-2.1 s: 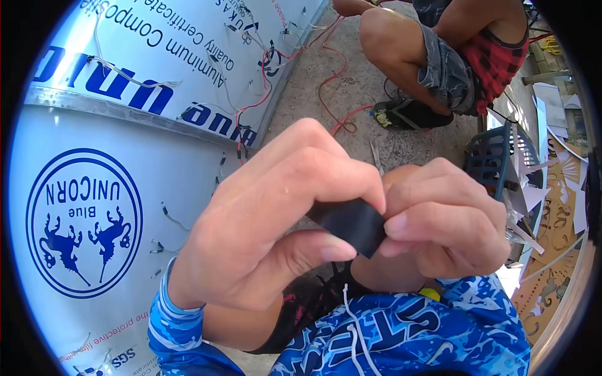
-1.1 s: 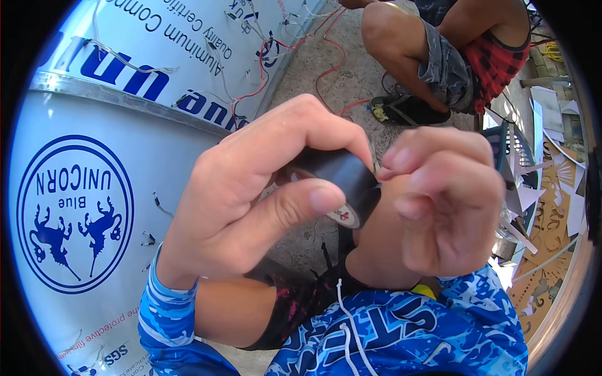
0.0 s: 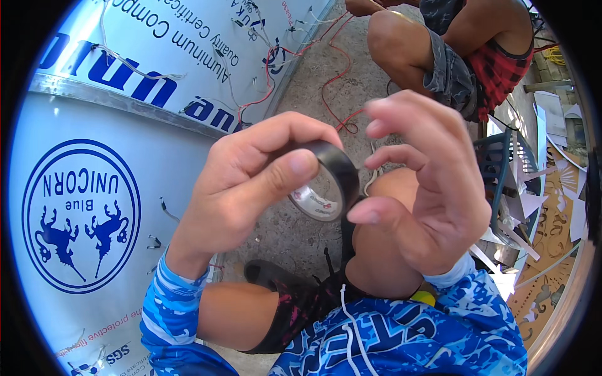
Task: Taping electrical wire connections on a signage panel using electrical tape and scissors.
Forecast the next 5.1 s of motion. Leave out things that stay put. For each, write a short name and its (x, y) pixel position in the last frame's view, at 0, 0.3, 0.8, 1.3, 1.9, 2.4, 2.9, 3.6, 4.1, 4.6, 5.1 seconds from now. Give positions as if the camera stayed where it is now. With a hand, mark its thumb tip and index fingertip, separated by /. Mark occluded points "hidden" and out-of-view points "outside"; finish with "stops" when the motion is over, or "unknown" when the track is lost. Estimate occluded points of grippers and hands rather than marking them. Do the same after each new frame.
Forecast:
black electrical tape roll: (322, 181) (368, 184) (423, 279) (329, 257) (371, 269) (358, 277) (313, 229) (313, 261) (312, 246) (333, 264) (316, 252)
white-handled scissors: (380, 158) (380, 158) (380, 158) (380, 158) (380, 158) (380, 158) (380, 158) (380, 158) (380, 158) (380, 158) (437, 212)
left hand: (303, 151)/(328, 145) (373, 219)/(354, 115) (406, 319)/(400, 294) (333, 268)/(313, 274) (357, 296)/(348, 278) (347, 311)/(334, 288) (310, 243)/(291, 240) (327, 277)/(336, 239) (321, 256)/(328, 234) (339, 281)/(353, 246) (331, 262)/(337, 242)
right hand: (343, 208)/(377, 113) (402, 166)/(407, 153) (473, 253)/(457, 248) (402, 271)/(412, 273) (421, 239)/(445, 219) (423, 235)/(454, 198) (404, 221)/(436, 176) unknown

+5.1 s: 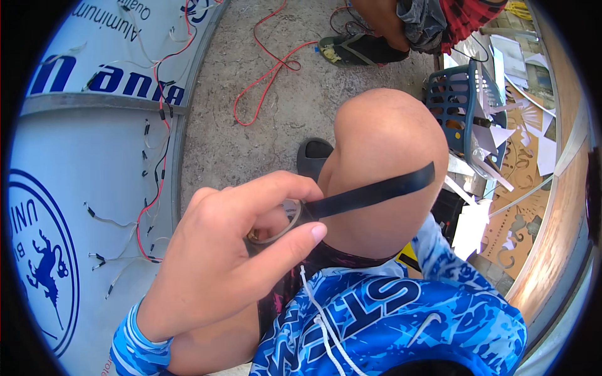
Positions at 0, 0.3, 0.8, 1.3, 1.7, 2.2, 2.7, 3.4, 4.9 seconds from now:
black electrical tape roll: (277, 223) (268, 192) (262, 198) hidden hidden hidden (358, 268) (381, 256) (272, 220)
white-handled scissors: (424, 144) (478, 198) (343, 280) (343, 251) (341, 246) (336, 265) (498, 182) (440, 150) (342, 259)
left hand: (303, 234)/(305, 202) (282, 204)/(277, 190) (269, 208)/(266, 195) (285, 201)/(280, 199) (287, 202)/(283, 201) (265, 227)/(259, 231) (352, 297)/(380, 239) (375, 297)/(406, 252) (282, 238)/(271, 204)

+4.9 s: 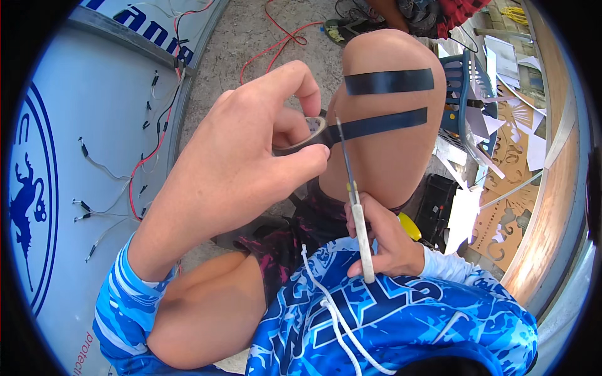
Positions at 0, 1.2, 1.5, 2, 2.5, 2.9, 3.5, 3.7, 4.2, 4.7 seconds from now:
black electrical tape roll: (301, 134) (302, 143) (250, 141) (226, 136) (229, 140) hidden hidden hidden (214, 156) (214, 156)
white-handled scissors: (357, 207) (343, 198) (351, 220) (491, 176) hidden hidden hidden hidden hidden hidden
black tape strip: (388, 82) (388, 82) (388, 82) (388, 82) (388, 82) (388, 82) (347, 98) (337, 52) outside (205, 47)
black tape strip: (384, 122) (408, 144) (408, 144) (408, 144) (408, 144) (408, 144) (408, 144) (408, 144) (408, 144) hidden
left hand: (309, 156)/(302, 116) (316, 166)/(303, 128) (253, 152)/(250, 118) (233, 148)/(227, 134) (240, 150)/(233, 134) (288, 163)/(282, 139) (321, 96)/(279, 111) (400, 43)/(350, 43) unknown
right hand: (342, 280)/(350, 219) (335, 262)/(352, 223) (351, 285)/(357, 229) (483, 205)/(458, 179) (397, 141)/(392, 134) (322, 67)/(324, 64) (344, 51)/(341, 50) (388, 20)/outside outside (221, 47)/(215, 36)

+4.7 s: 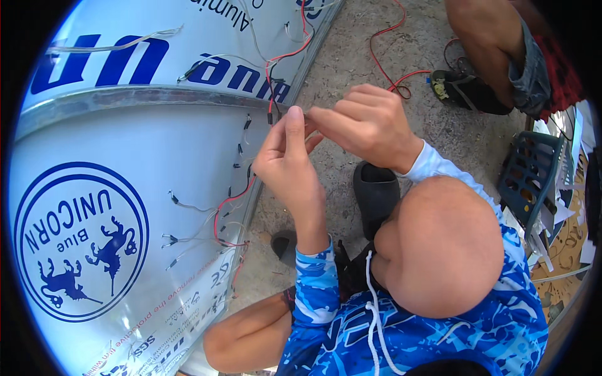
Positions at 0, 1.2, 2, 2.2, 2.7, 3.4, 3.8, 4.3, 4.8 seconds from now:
black tape strip: (307, 118) (319, 101) (310, 91) (318, 85) (314, 81) (313, 85) (317, 91) stops
red, black and white wire bundle: (273, 64) (266, 69) (283, 72) (298, 65) (291, 67) (290, 71) stops
left hand: (295, 109)/(301, 108) (304, 91)/(301, 95) (303, 74)/(302, 77) (308, 69)/(308, 67) (309, 67)/(310, 62) (313, 70)/(306, 59) (310, 72)/(305, 63) stops
right hand: (324, 123)/(319, 112) (279, 76)/(277, 66) (290, 77)/(289, 76) (297, 63)/(299, 65) (302, 64)/(313, 64) (303, 66)/(313, 67) (300, 67)/(308, 70) stops

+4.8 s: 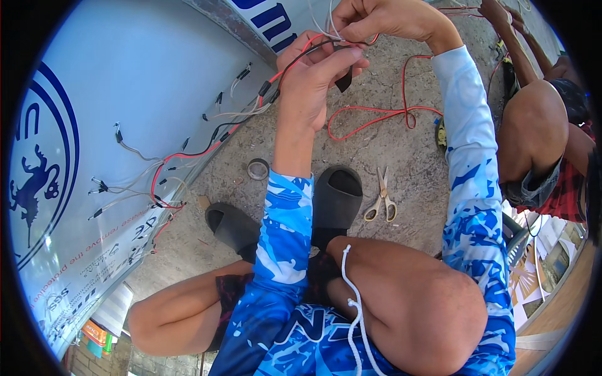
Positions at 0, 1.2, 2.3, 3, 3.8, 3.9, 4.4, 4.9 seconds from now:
black tape strip: (343, 75) (330, 55) (340, 51) (336, 39) (334, 34) (336, 33) (339, 43) (339, 37)
left hand: (353, 52)/(348, 44) (333, 50)/(331, 40) (343, 44)/(338, 35) (332, 48)/(326, 37) (333, 48)/(322, 35) (333, 49)/(322, 36) (328, 52)/(323, 41) (328, 38)/(324, 28)
right hand: (342, 40)/(348, 48) (337, 35)/(331, 38) (345, 22)/(345, 37) (347, 30)/(338, 32) (343, 27)/(335, 32) (345, 28)/(338, 33) (348, 44)/(345, 32) (348, 37)/(342, 24)

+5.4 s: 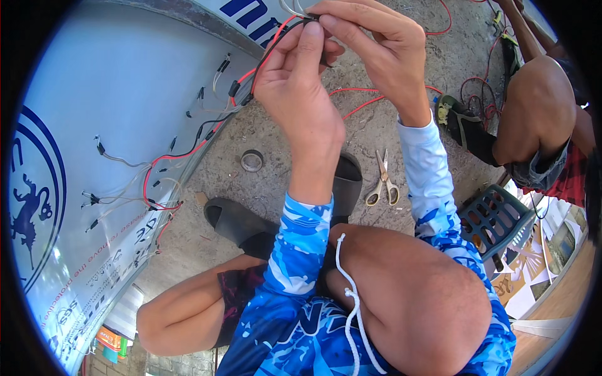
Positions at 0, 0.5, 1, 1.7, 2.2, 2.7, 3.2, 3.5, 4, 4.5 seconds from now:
black tape strip: (322, 39) (318, 37) (317, 24) (313, 21) (309, 6) (305, 24) (324, 44) (329, 6) (351, 5) (349, 3)
red, black and white wire bundle: (306, 19) (309, 15) (311, 18) (309, 15) (305, 2) outside (322, 15) (317, 21) (328, 16) (322, 13)
left hand: (310, 26)/(313, 19) (318, 36)/(318, 22) (315, 32)/(308, 21) (312, 26)/(313, 20) (317, 13)/(310, 10) outside/(302, 4) (316, 23)/(319, 21) (295, 13)/outside (319, 25)/outside (316, 21)/(318, 0)
right hand: (324, 19)/(316, 7) (322, 13)/(315, 5) (329, 19)/(324, 10) (327, 32)/(326, 6) (327, 17)/outside (331, 22)/outside (332, 35)/(337, 13) (329, 28)/(335, 11) (335, 25)/(341, 14) (336, 28)/(342, 9)

